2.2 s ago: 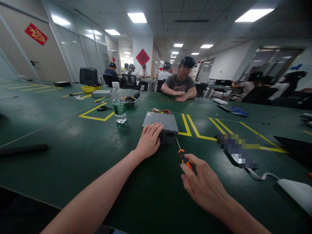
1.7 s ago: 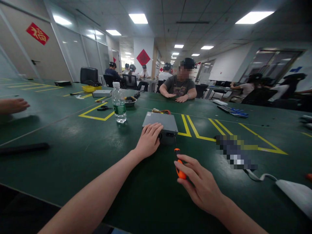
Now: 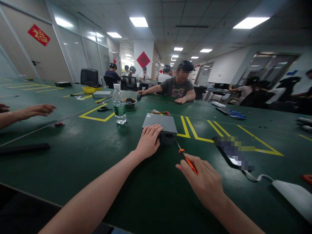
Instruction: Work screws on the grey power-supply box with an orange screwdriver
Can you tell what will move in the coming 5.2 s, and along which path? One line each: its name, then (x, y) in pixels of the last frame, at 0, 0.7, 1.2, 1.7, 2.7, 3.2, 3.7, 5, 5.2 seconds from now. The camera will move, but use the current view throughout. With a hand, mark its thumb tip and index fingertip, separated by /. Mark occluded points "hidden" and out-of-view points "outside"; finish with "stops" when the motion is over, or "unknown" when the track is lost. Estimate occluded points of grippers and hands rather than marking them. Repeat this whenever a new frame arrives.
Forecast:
orange and black screwdriver: (185, 156) (181, 156) (181, 156) (180, 156) (180, 154) (178, 154) (181, 154) (172, 154) (172, 154)
right hand: (183, 165)/(180, 162) (184, 168)/(175, 163) (183, 165)/(177, 164) (179, 165)/(175, 164) (179, 164)/(178, 161) (179, 165)/(176, 160) (181, 163)/(179, 155) (174, 165)/(168, 161) (173, 166)/(169, 159)

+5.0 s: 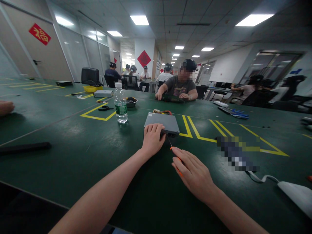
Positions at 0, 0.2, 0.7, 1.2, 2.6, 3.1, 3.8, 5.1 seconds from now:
orange and black screwdriver: (175, 154) (175, 154) (171, 154) (170, 154) (167, 156) (178, 155) (174, 155) (173, 153)
right hand: (177, 165)/(171, 161) (176, 166)/(173, 159) (170, 172)/(165, 166) (169, 175)/(166, 163) (166, 177)/(160, 165) (183, 162)/(174, 157) (176, 163)/(169, 158) (175, 162)/(166, 159)

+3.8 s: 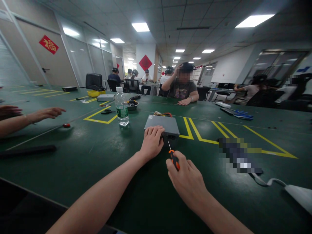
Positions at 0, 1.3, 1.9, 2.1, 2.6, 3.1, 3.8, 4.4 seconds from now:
orange and black screwdriver: (173, 157) (172, 155) (173, 153) (171, 155) (170, 156) (176, 150) (176, 150) (191, 153)
right hand: (176, 165)/(169, 160) (174, 163)/(165, 160) (174, 162)/(167, 160) (174, 164)/(166, 160) (172, 163)/(165, 161) (177, 158)/(175, 154) (178, 159)/(175, 156) (191, 159)/(191, 155)

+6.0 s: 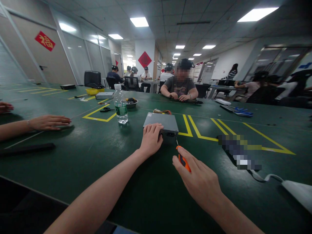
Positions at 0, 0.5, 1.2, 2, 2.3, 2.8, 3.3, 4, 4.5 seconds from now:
orange and black screwdriver: (180, 154) (183, 151) (180, 156) (182, 151) (185, 150) (182, 152) (186, 149) (185, 149) (179, 148)
right hand: (182, 164)/(174, 159) (182, 162)/(180, 157) (181, 164)/(175, 159) (186, 162)/(178, 155) (185, 161)/(181, 154) (186, 161)/(180, 154) (184, 160)/(183, 155) (187, 159)/(182, 154) (182, 159)/(177, 154)

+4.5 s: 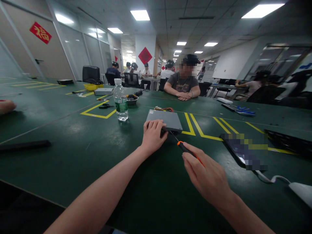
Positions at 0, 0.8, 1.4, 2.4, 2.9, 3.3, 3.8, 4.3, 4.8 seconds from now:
orange and black screwdriver: (184, 148) (181, 149) (175, 151) (177, 150) (181, 149) (176, 152) (179, 148) stops
right hand: (187, 159)/(182, 155) (186, 159)/(180, 155) (176, 165)/(174, 156) (176, 162)/(173, 156) (178, 161)/(175, 155) (177, 162)/(171, 157) (178, 160)/(174, 156) (175, 161)/(173, 157) (177, 164)/(174, 157)

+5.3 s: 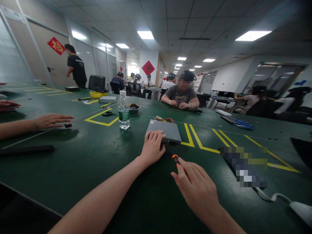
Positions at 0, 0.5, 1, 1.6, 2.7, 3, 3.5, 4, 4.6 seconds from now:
orange and black screwdriver: (177, 161) (175, 161) (173, 164) (171, 164) (177, 161) (174, 164) (172, 160) (169, 163) (176, 163)
right hand: (175, 172)/(175, 167) (176, 174)/(170, 167) (172, 169)/(175, 170) (173, 177)/(164, 168) (179, 174)/(172, 172) (180, 178)/(168, 171) (173, 175)/(165, 167) (167, 181)/(166, 171) (178, 173)/(173, 167)

